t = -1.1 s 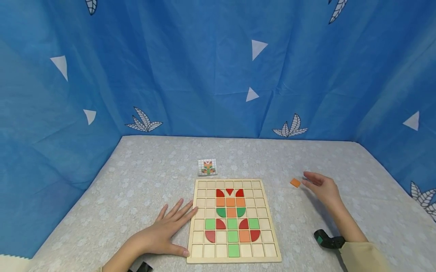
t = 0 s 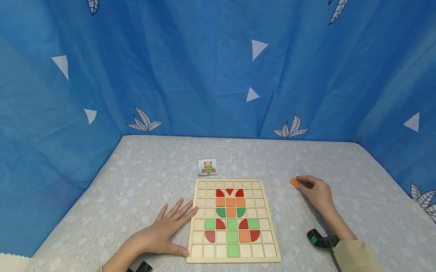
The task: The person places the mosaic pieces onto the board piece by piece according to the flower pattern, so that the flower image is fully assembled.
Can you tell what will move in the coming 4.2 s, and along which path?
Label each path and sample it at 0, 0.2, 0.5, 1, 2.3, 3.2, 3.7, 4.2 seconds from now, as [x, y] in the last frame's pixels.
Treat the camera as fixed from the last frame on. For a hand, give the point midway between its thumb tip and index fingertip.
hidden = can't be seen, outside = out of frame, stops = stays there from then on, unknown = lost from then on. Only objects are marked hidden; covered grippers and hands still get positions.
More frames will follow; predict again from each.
orange square mosaic tile: [294, 182] [294, 182] [294, 182] [294, 182] [238, 203] [221, 232] [220, 236] hidden
right hand: [299, 183] [299, 183] [299, 183] [298, 183] [241, 211] [221, 241] [219, 242] unknown

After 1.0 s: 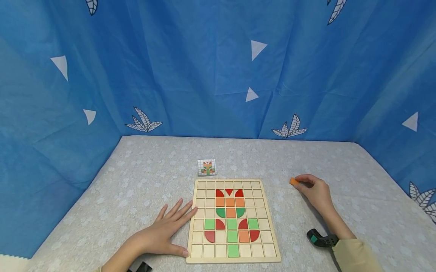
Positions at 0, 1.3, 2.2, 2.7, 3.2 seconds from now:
orange square mosaic tile: [293, 182] [238, 203] [221, 232] [219, 236] hidden
right hand: [298, 183] [241, 211] [221, 242] [219, 242] unknown

